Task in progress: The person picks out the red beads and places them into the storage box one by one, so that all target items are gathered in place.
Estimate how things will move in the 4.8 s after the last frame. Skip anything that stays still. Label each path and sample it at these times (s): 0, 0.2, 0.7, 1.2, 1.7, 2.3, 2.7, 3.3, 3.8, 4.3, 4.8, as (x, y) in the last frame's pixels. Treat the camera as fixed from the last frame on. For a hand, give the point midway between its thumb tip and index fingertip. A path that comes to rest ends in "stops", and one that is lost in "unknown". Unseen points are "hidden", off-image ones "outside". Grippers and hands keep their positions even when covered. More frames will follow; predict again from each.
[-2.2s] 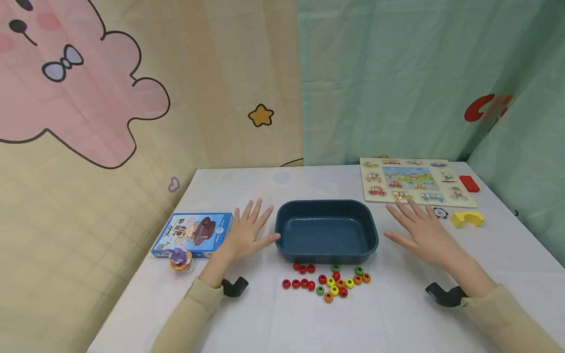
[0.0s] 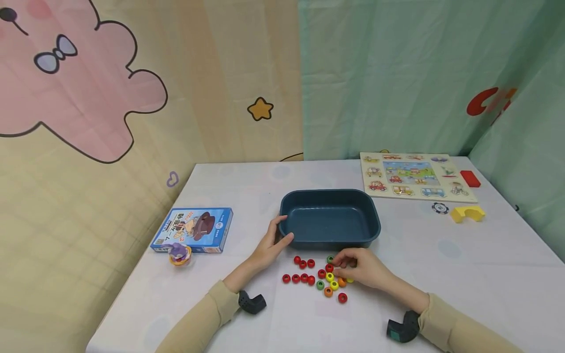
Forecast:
red bead: (329, 268) (328, 268) (328, 267) (329, 260) (297, 205) (294, 215) stops
right hand: (331, 270) (329, 270) (327, 271) (328, 264) (296, 207) (291, 216) (291, 216) (297, 201) (308, 264) stops

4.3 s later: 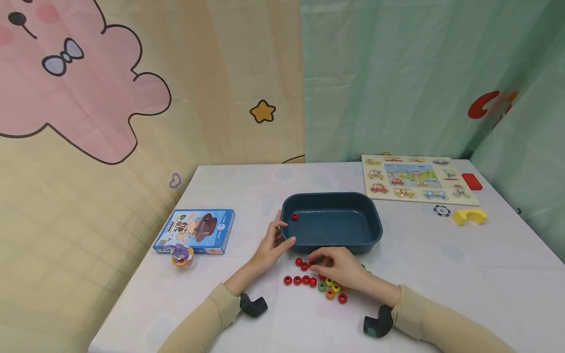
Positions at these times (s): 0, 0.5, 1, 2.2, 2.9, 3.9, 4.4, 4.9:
red bead: (312, 264) (312, 264) (312, 264) (304, 197) (299, 213) (302, 217) stops
right hand: (308, 266) (308, 267) (308, 267) (302, 197) (298, 214) (299, 212) (315, 229) (319, 274)

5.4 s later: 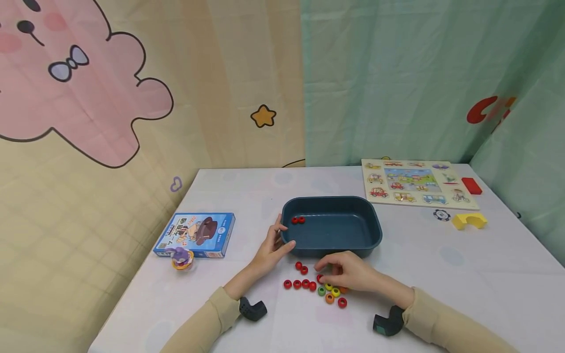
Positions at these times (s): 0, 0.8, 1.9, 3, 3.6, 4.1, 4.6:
red bead: (320, 278) (320, 276) (314, 259) (307, 218) stops
right hand: (317, 278) (317, 279) (312, 263) (302, 217) (302, 214) (306, 244) (300, 275)

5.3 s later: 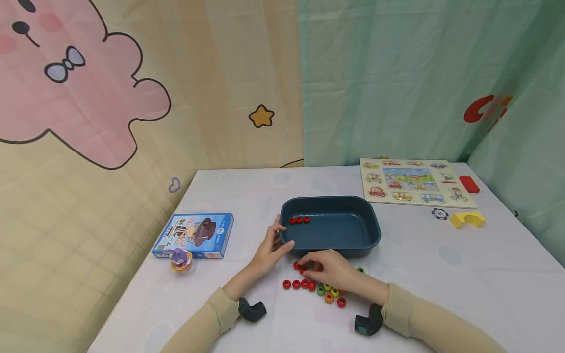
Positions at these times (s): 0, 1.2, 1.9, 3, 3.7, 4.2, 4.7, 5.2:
red bead: (303, 270) (310, 200) (311, 216) stops
right hand: (299, 273) (308, 202) (310, 216) (309, 211) (295, 260) (293, 277) (294, 272) (297, 270)

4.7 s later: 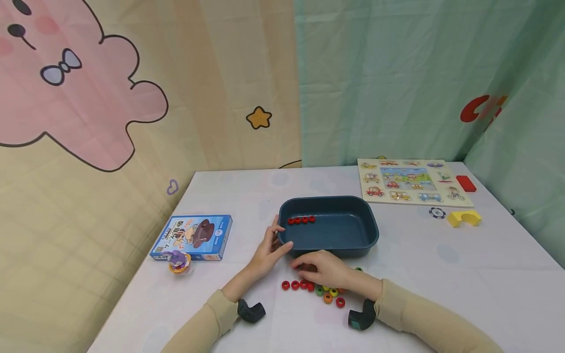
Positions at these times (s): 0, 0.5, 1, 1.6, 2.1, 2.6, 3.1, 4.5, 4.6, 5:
red bead: (297, 267) (299, 267) (299, 264) (314, 194) (319, 215) stops
right hand: (292, 273) (295, 271) (295, 267) (311, 196) (317, 216) (314, 219) (312, 211) (340, 299) (340, 300) (338, 305)

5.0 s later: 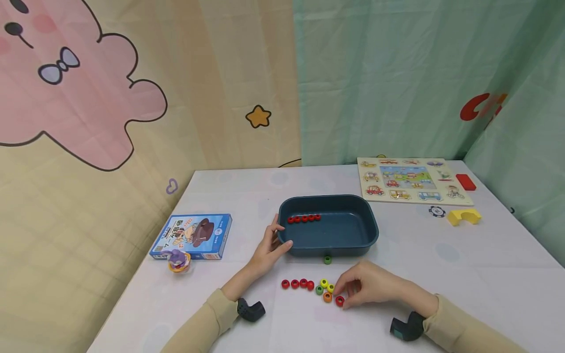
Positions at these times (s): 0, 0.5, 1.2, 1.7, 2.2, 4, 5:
red bead: (340, 301) (339, 297) (299, 206) (290, 213) (290, 226) stops
red bead: (311, 285) (311, 285) (311, 285) (311, 285) (311, 285) (310, 285) (312, 249)
right hand: (337, 303) (337, 299) (298, 206) (286, 213) (287, 226) (306, 287) (307, 252)

